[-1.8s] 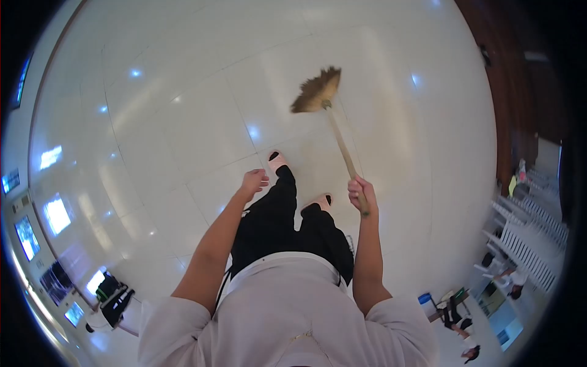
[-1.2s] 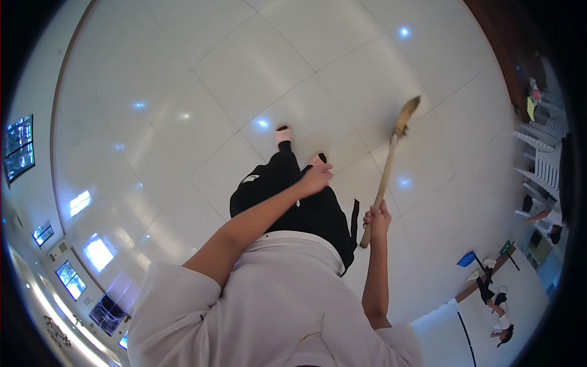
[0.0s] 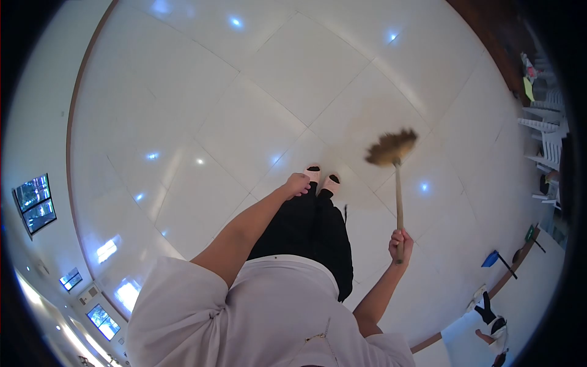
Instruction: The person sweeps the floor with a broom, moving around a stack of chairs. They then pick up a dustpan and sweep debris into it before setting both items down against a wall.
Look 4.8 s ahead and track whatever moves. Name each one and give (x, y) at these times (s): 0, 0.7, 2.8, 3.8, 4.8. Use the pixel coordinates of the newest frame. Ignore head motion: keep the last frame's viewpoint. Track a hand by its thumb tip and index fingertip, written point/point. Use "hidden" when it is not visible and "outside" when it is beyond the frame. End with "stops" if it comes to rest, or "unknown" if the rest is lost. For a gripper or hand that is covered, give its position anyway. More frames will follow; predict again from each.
straw broom with wooden handle: (398, 179) (271, 68) (429, 203) (458, 257) (479, 227)
left hand: (308, 175)/(310, 179) (281, 145)/(283, 143) (415, 219)/(414, 215) (446, 268)/(440, 257) (468, 243)/(465, 239)
right hand: (404, 224)/(402, 227) (308, 116)/(303, 108) (422, 250)/(420, 243) (442, 293)/(441, 286) (472, 262)/(472, 256)

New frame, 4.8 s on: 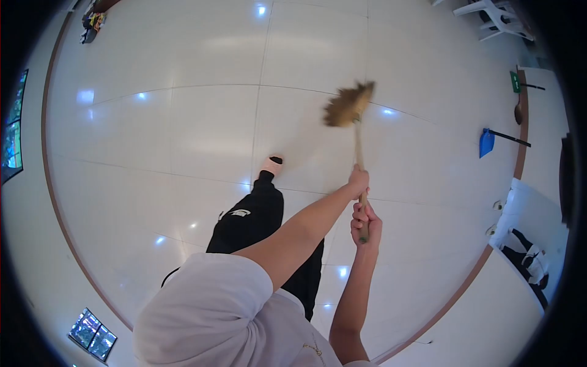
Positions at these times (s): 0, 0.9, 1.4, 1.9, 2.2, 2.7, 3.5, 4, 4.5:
straw broom with wooden handle: (358, 138) (238, 235) (341, 211) (277, 245) (251, 215) (390, 142) (435, 91) (407, 44) (486, 87)
left hand: (366, 171)/(362, 166) (257, 231)/(264, 235) (356, 226)/(357, 225) (304, 262)/(306, 264) (265, 208)/(266, 211) (397, 170)/(394, 172) (428, 125)/(430, 133) (408, 69)/(403, 68) (486, 111)/(482, 111)
right hand: (367, 204)/(366, 191) (282, 261)/(274, 251) (362, 266)/(365, 253) (321, 313)/(318, 292) (283, 239)/(280, 236) (426, 199)/(417, 190) (468, 168)/(455, 148) (445, 80)/(437, 76) (504, 116)/(497, 113)

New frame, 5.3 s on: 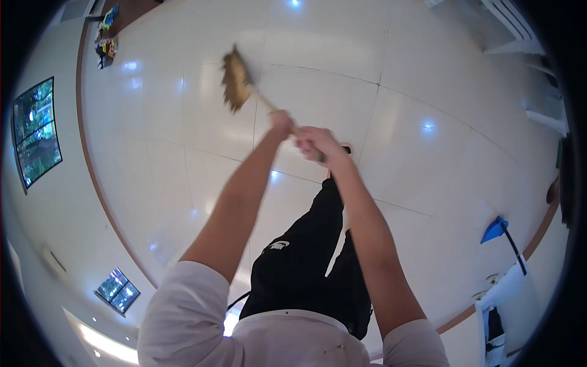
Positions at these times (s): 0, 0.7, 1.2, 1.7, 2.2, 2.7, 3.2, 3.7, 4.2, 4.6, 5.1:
straw broom with wooden handle: (262, 98) (459, 209) (352, 17) outside (454, 75) (523, 113) (556, 170) hidden hidden hidden hidden
left hand: (284, 112)/(284, 114) (444, 234)/(442, 233) (364, 48)/(361, 51) (433, 15)/(419, 5) (458, 123)/(449, 114) unknown
right hand: (300, 134)/(294, 131) (431, 292)/(436, 266) unknown

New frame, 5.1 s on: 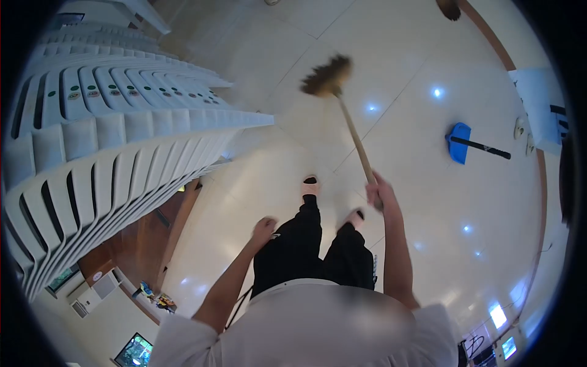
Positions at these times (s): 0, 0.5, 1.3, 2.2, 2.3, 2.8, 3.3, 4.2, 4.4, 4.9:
straw broom with wooden handle: (346, 112) (413, 166) (351, 81) (207, 4) (192, 14) outside (188, 12) outside outside outside
left hand: (279, 221)/(280, 223) (418, 201)/(418, 210) (370, 115)/(373, 121) (225, 20)/(231, 21) (208, 27)/(213, 26) (254, 9)/(250, 13) (206, 16)/(207, 17) outside outside outside
right hand: (367, 184)/(369, 168) (423, 267)/(426, 242) (394, 124)/(386, 118) (243, 8)/(240, 13) (220, 10)/(216, 15) outside outside/(215, 1) outside outside outside

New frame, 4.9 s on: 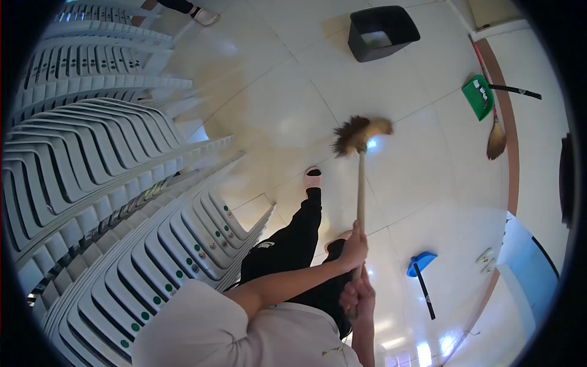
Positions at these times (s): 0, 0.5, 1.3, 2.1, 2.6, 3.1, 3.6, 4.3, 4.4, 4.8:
straw broom with wooden handle: (361, 174) (246, 104) (377, 301) (420, 180) (428, 277) (444, 291) (455, 290) (373, 339) (365, 347) (344, 340)
left hand: (364, 232)/(353, 217) (265, 123)/(266, 125) (361, 310)/(362, 303) (403, 180)/(403, 180) (409, 295)/(406, 288) (416, 310)/(416, 304) (421, 294)/(417, 286) (424, 330)/(437, 319) (429, 318)/(440, 308) (441, 309)/(442, 306)
right hand: (360, 275)/(362, 259) (280, 146)/(272, 142) (356, 334)/(357, 328) (420, 229)/(419, 222) (409, 317)/(410, 310) (407, 348)/(409, 335) (437, 298)/(435, 301) (339, 357)/(340, 351) outside/(330, 362) (336, 343)/(334, 344)

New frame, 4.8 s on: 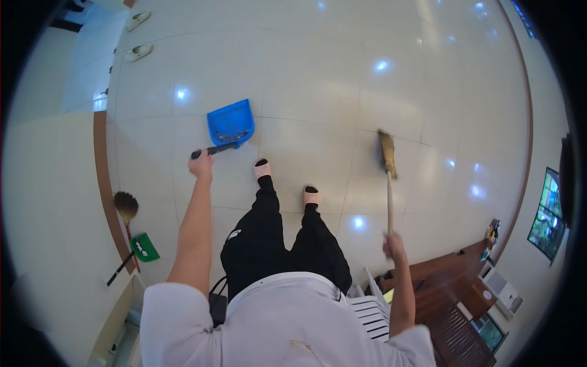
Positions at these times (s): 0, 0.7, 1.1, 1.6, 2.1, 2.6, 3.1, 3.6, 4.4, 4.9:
straw broom with wooden handle: (390, 191) (289, 147) (344, 156) (426, 169) (423, 85) (332, 88) (437, 135) (453, 128) (458, 72) (476, 102)
blue dustpan with long black handle: (230, 126) (242, 124) (243, 123) (246, 124) (252, 118) (255, 111) (271, 91) (293, 77) (331, 56) (343, 23)
left hand: (205, 148)/(204, 148) (217, 141)/(213, 137) (214, 140)/(210, 138) (218, 141)/(213, 135) (230, 112)/(226, 110) (240, 99)/(238, 96) (248, 81)/(246, 78) (304, 46)/(297, 45) (358, 16)/(352, 15) outside
right hand: (388, 231)/(388, 237) (296, 209)/(306, 190) (370, 254)/(369, 242) (420, 173)/(421, 176) (412, 107)/(410, 105) (374, 140)/(362, 140) (436, 183)/(432, 179) (447, 128)/(446, 128) (479, 120)/(471, 117) (472, 103)/(473, 103)

